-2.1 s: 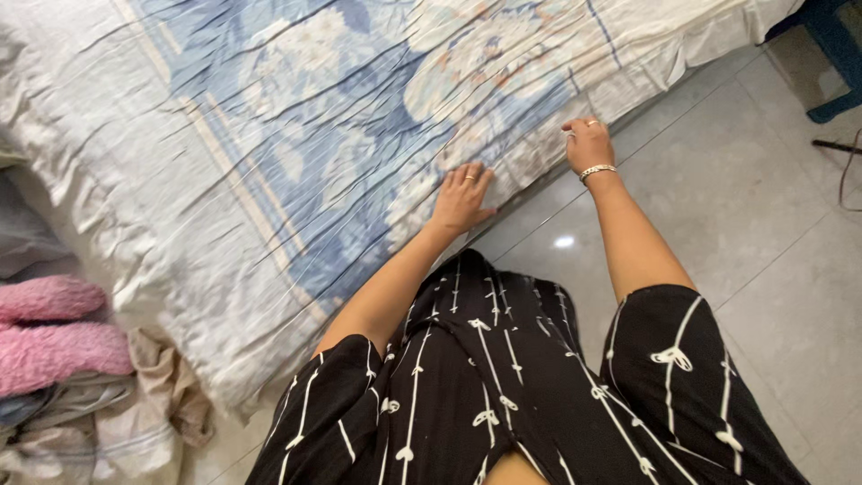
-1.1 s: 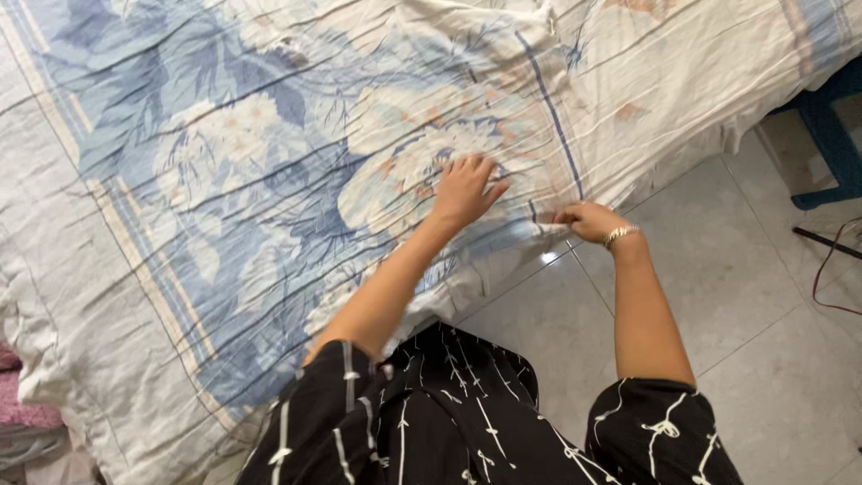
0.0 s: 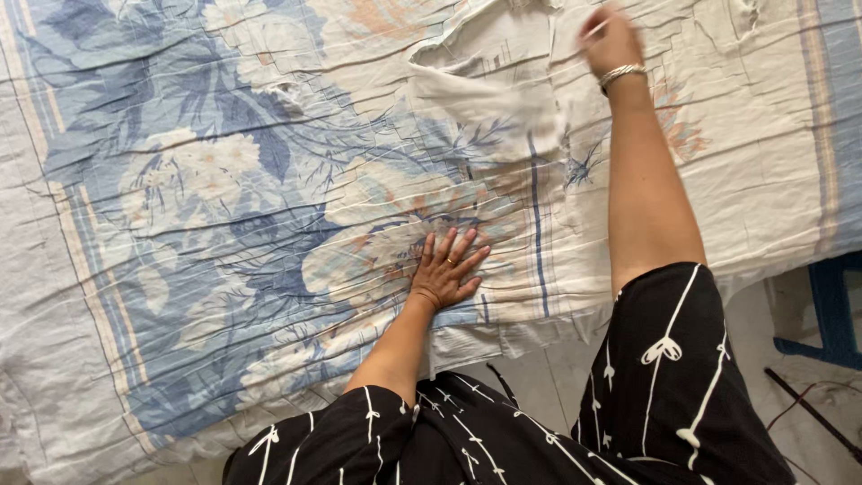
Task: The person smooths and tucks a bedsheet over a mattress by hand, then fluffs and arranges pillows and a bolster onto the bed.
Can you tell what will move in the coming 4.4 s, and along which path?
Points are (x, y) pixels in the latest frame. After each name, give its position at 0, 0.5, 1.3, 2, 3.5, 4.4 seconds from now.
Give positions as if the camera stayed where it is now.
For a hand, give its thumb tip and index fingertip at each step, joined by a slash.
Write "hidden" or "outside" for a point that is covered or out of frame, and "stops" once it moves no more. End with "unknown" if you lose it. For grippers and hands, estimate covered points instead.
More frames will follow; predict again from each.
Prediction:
blue floral bedsheet: (404, 175) (406, 170) (395, 178) (334, 279) (340, 254) (506, 190)
left hand: (479, 277)/(486, 246) (475, 276)/(482, 244) (481, 283)/(484, 250) (387, 364)/(381, 332) (413, 291)/(407, 271) (605, 215)/(610, 182)
right hand: (556, 67)/(557, 59) (485, 149)/(486, 140) (408, 202)/(406, 179) (390, 294)/(393, 267) (440, 267)/(441, 257) (603, 201)/(619, 173)

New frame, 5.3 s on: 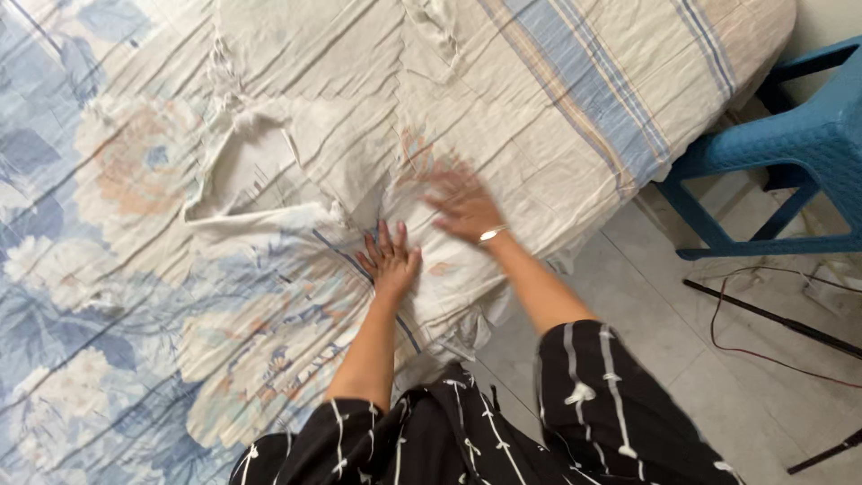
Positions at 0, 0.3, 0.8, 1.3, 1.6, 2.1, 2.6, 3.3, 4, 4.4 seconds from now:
blue floral bedsheet: (310, 195) (306, 201) (310, 216) (355, 192) (389, 157) (421, 115) (452, 78) (391, 80) (442, 68) (450, 99)
left hand: (420, 253)/(400, 223) (423, 251)/(404, 222) (426, 251)/(405, 222) (429, 246)/(407, 220) (499, 155)/(488, 135) (540, 94)/(537, 61) (537, 97)/(532, 64) (541, 98)/(530, 67) (543, 99)/(527, 70) (634, 111)/(615, 93)
right hand: (434, 225)/(426, 192) (628, 171)/(658, 183) (468, 150)/(476, 118) (595, 106)/(604, 76) (649, 79)/(678, 52) (738, 51)/(762, 33) (722, 13)/outside (671, 43)/(698, 27) (707, 26)/(702, 34) (769, 17)/(772, 29)

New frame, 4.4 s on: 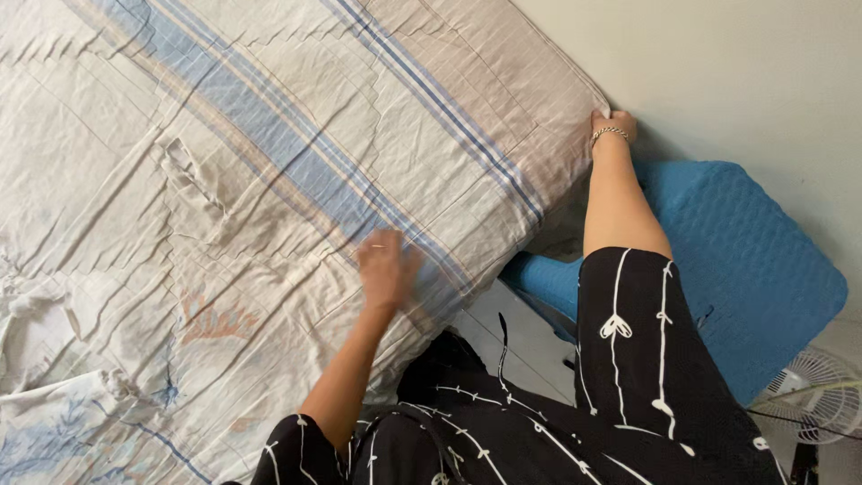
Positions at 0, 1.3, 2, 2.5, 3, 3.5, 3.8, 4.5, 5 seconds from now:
blue floral bedsheet: (256, 236) (241, 235) (172, 290) (173, 342) (187, 388) outside outside outside (135, 472)
left hand: (418, 255)/(396, 237) (443, 229)/(425, 199) (404, 235)/(403, 209) (291, 293)/(256, 273) (324, 437)/(300, 416) outside outside outside (136, 476)/(101, 476)
right hand: (593, 113)/(603, 123) (546, 72)/(559, 51) (412, 116)/(419, 100) (324, 225)/(315, 189) (428, 252)/(459, 227) (271, 483)/(237, 470) (273, 476)/(262, 478) outside/(278, 484) (192, 462)/(163, 446)

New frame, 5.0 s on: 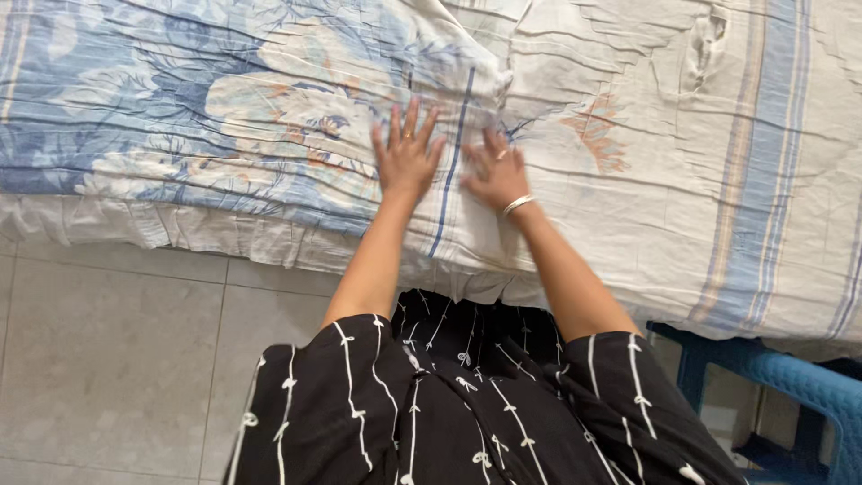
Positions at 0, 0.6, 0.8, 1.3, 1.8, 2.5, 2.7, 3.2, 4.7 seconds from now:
blue floral bedsheet: (438, 135) (423, 108) (417, 102) (427, 108) (425, 124) (471, 180) (462, 166) (364, 140) (138, 83)
left hand: (441, 138)/(435, 106) (426, 149)/(415, 115) (424, 148)/(413, 116) (419, 148)/(409, 118) (332, 201)/(314, 168) (320, 252)/(295, 213) (323, 254)/(302, 212) (254, 227)/(241, 214) outside
right hand: (463, 181)/(465, 146) (461, 59)/(465, 74) (447, 75)/(448, 81) (508, 13)/(506, 13) (465, 190)/(467, 159) (470, 260)/(483, 226) (467, 258)/(482, 225) (258, 234)/(262, 230) (108, 243)/(132, 239)

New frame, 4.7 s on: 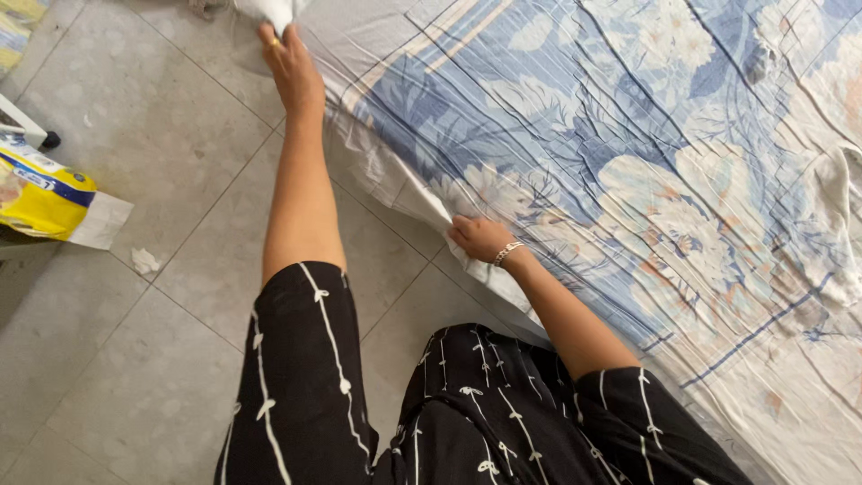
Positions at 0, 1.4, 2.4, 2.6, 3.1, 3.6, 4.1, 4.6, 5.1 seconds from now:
blue floral bedsheet: (646, 175) (778, 344) (761, 276) (773, 269) (800, 25) stops
left hand: (296, 50)/(289, 19) (572, 300)/(590, 271) (562, 317)/(615, 296) (567, 317)/(617, 293) (593, 447)/(649, 410) (587, 422)/(619, 363) outside/(468, 407) outside outside
right hand: (448, 232)/(458, 234) (626, 377)/(654, 346) (612, 378)/(668, 343) (621, 368)/(677, 336) (646, 430)/(683, 376) (687, 410)/(745, 354) outside (522, 236)/outside outside

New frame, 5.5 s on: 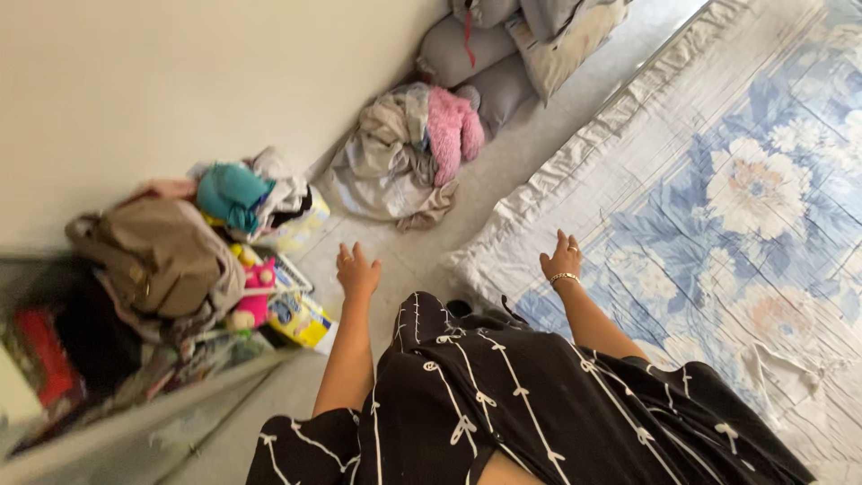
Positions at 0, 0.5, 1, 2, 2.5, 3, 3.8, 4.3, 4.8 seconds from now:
gray rectangular pillow: (550, 16) (550, 16) (550, 16) (550, 16) (551, 6) (578, 13) (587, 71) (587, 56) (626, 45)
left hand: (380, 259)/(355, 238) (341, 180)/(324, 166) (428, 94)/(422, 74) outside outside outside outside outside outside
right hand: (540, 252)/(562, 225) (506, 174)/(534, 155) (515, 129)/(544, 112) (606, 21)/(611, 21) outside outside (659, 3)/(656, 18) outside outside

